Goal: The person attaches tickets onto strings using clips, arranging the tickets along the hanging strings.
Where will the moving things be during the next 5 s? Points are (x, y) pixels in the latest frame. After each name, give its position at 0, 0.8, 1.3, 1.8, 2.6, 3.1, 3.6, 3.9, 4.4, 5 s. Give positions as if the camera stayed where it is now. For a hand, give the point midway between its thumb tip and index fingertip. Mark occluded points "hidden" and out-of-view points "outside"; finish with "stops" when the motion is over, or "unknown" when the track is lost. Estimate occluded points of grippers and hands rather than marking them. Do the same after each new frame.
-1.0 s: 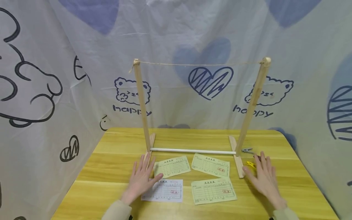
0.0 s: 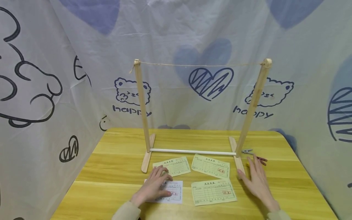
white paper ticket: (163, 191) (163, 190) (163, 192) (167, 189) (168, 192) (168, 192) (168, 192) (168, 192) (168, 192) (170, 187)
yellow plastic clip: (255, 184) (255, 184) (255, 184) (255, 184) (258, 184) (255, 179) (255, 179) (255, 178) (257, 173) (258, 168)
left hand: (171, 183) (172, 182) (173, 183) (171, 175) (174, 178) (174, 178) (174, 178) (174, 178) (174, 178) (172, 173)
right hand: (238, 160) (245, 164) (248, 165) (255, 170) (255, 182) (251, 177) (250, 178) (252, 176) (254, 171) (258, 160)

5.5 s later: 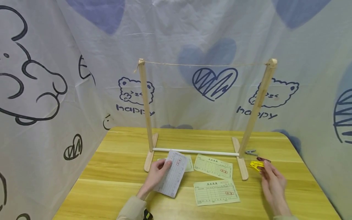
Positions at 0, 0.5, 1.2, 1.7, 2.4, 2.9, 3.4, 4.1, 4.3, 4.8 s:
white paper ticket: (172, 174) (173, 164) (172, 150) (169, 142) (165, 131) (164, 121) (163, 114) (161, 107) (162, 105) (161, 102)
yellow plastic clip: (257, 164) (255, 159) (248, 149) (241, 135) (232, 114) (223, 99) (213, 85) (201, 69) (198, 66) (187, 61)
left hand: (171, 161) (168, 151) (167, 138) (162, 131) (157, 121) (155, 111) (154, 104) (152, 97) (153, 96) (153, 92)
right hand: (258, 158) (257, 155) (251, 146) (243, 131) (234, 111) (226, 96) (215, 82) (202, 66) (199, 64) (186, 58)

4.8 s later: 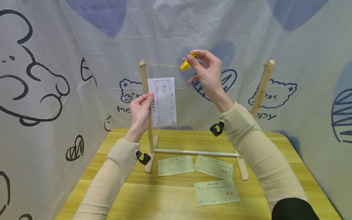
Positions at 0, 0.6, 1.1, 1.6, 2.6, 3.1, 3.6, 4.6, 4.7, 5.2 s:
white paper ticket: (162, 103) (161, 99) (161, 98) (161, 97) (161, 96) (161, 95) (161, 95) (161, 95) (161, 94) (161, 91)
yellow plastic clip: (187, 63) (176, 59) (168, 58) (164, 59) (160, 63) stops
left hand: (153, 93) (153, 90) (153, 88) (152, 88) (151, 87) (152, 86) (152, 86) (152, 87) (152, 88) (153, 102)
right hand: (186, 60) (174, 56) (166, 53) (160, 52) (155, 56) (155, 58) (155, 60) (156, 61) (157, 61) (166, 59)

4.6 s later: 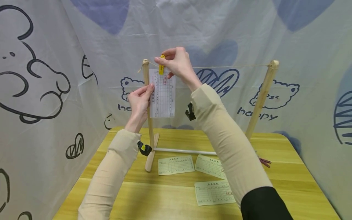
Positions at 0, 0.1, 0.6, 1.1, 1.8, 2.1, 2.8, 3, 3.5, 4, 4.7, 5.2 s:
pale green paper ticket: (176, 165) (176, 165) (176, 165) (176, 165) (176, 165) (176, 165) (176, 165) (176, 165) (173, 169) (173, 171) (170, 177) (170, 177)
left hand: (153, 86) (153, 87) (155, 101) (154, 117) (164, 146) (169, 155) (181, 161) (182, 164) (177, 169) (180, 163) (178, 165) (178, 169)
right hand: (158, 60) (159, 59) (168, 58) (192, 91) (230, 150) (238, 158) (247, 163) (246, 164) stops

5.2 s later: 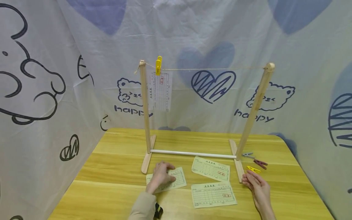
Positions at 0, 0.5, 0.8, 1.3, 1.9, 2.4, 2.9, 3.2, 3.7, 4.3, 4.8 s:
right hand: (242, 168) (242, 168) (242, 168) (242, 168) (243, 167) (254, 168) (253, 171) (253, 170) (251, 170) (247, 171) (248, 172)

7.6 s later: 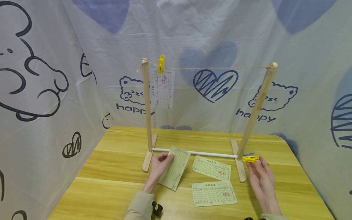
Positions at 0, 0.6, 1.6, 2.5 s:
pale green paper ticket: (174, 168) (177, 159) (182, 147) (183, 136)
yellow plastic clip: (251, 159) (245, 153) (236, 133) (226, 112)
left hand: (172, 152) (171, 145) (173, 133) (174, 123)
right hand: (252, 156) (247, 150) (238, 130) (229, 109)

